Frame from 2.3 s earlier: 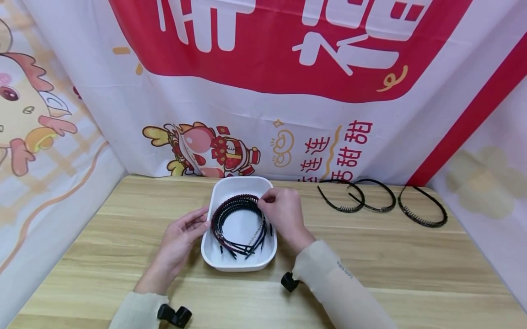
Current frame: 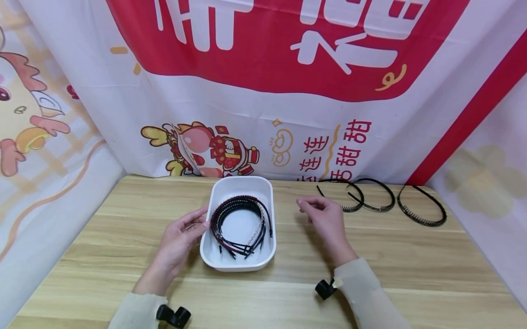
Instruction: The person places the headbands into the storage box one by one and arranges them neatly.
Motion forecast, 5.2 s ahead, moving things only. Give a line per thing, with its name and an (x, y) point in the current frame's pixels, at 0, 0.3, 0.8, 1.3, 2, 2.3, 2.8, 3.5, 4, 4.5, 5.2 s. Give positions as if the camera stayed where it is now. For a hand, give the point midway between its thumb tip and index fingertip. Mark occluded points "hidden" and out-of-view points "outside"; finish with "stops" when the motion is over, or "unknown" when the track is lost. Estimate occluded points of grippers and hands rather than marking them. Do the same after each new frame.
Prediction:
black ridged headband: (371, 195) (371, 195) (371, 195) (371, 195) (371, 195) (371, 195) (371, 195) (371, 196) (368, 195) (368, 192) (351, 184)
right hand: (295, 200) (303, 202) (319, 205) (333, 206) (338, 205) (337, 206) (363, 204) (376, 207) (381, 208) (379, 203) (366, 192)

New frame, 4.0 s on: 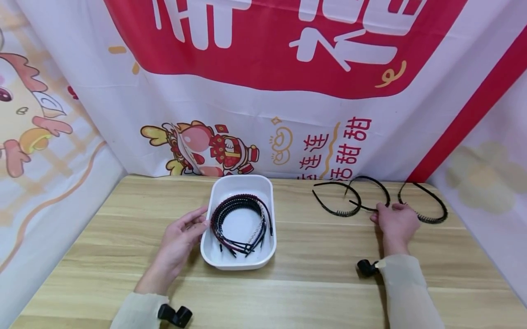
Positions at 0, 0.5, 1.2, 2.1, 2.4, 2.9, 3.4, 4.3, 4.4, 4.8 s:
black ridged headband: (368, 193) (368, 190) (351, 181) (324, 187) (314, 189) (302, 191) (289, 192) (252, 208) (250, 210) (248, 213)
right hand: (381, 205) (380, 201) (366, 190) (340, 192) (331, 193) (319, 194) (306, 192) (271, 201) (269, 202) (264, 200)

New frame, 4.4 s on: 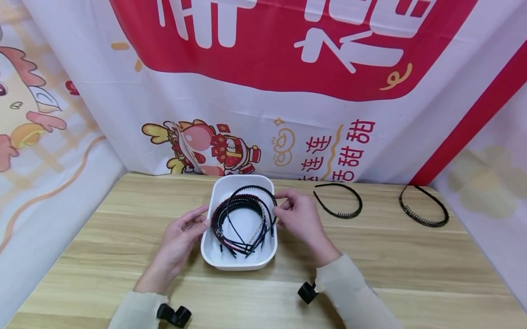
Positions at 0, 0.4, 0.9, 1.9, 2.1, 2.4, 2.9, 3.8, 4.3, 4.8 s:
black ridged headband: (251, 211) (249, 214) (244, 217) stops
right hand: (270, 203) (266, 201) (261, 203) (259, 206) (259, 206) (259, 205) (258, 204) (258, 201) (276, 198) (294, 201)

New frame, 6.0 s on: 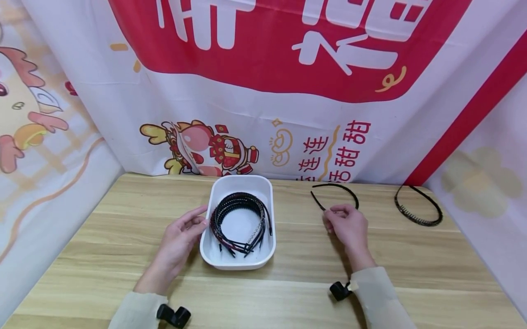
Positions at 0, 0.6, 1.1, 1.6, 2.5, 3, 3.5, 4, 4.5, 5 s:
black toothed headband: (336, 199) (337, 200) (335, 200) (331, 203) (331, 204) (330, 203) (329, 205) (322, 208) (315, 212) (314, 209)
right hand: (324, 210) (333, 210) (334, 210) (343, 209) (346, 210) (344, 212) (342, 213) (335, 217) (329, 216) (328, 215)

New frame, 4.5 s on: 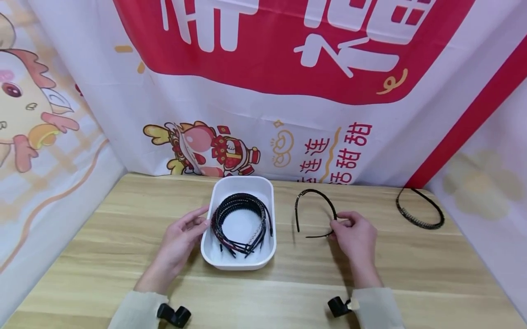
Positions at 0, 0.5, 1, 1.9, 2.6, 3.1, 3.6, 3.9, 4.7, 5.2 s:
black toothed headband: (316, 213) (315, 211) (313, 214) (300, 214) (273, 209) (257, 213) (250, 215) (247, 217) (242, 219) (242, 218)
right hand: (330, 217) (329, 216) (329, 217) (317, 215) (292, 207) (277, 208) (269, 210) (266, 210) (262, 210) (260, 210)

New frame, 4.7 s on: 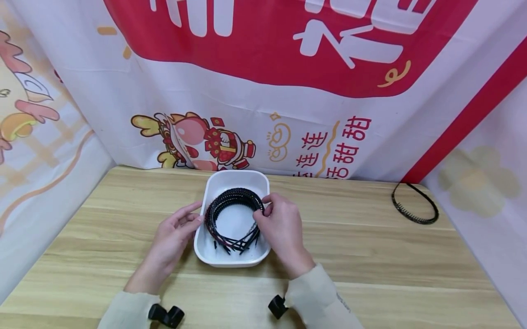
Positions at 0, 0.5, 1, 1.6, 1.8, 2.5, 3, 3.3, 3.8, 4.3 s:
right hand: (257, 206) (256, 206) (255, 207) (254, 204) (254, 205) (272, 207) (297, 208) (316, 209) (337, 209) (356, 209)

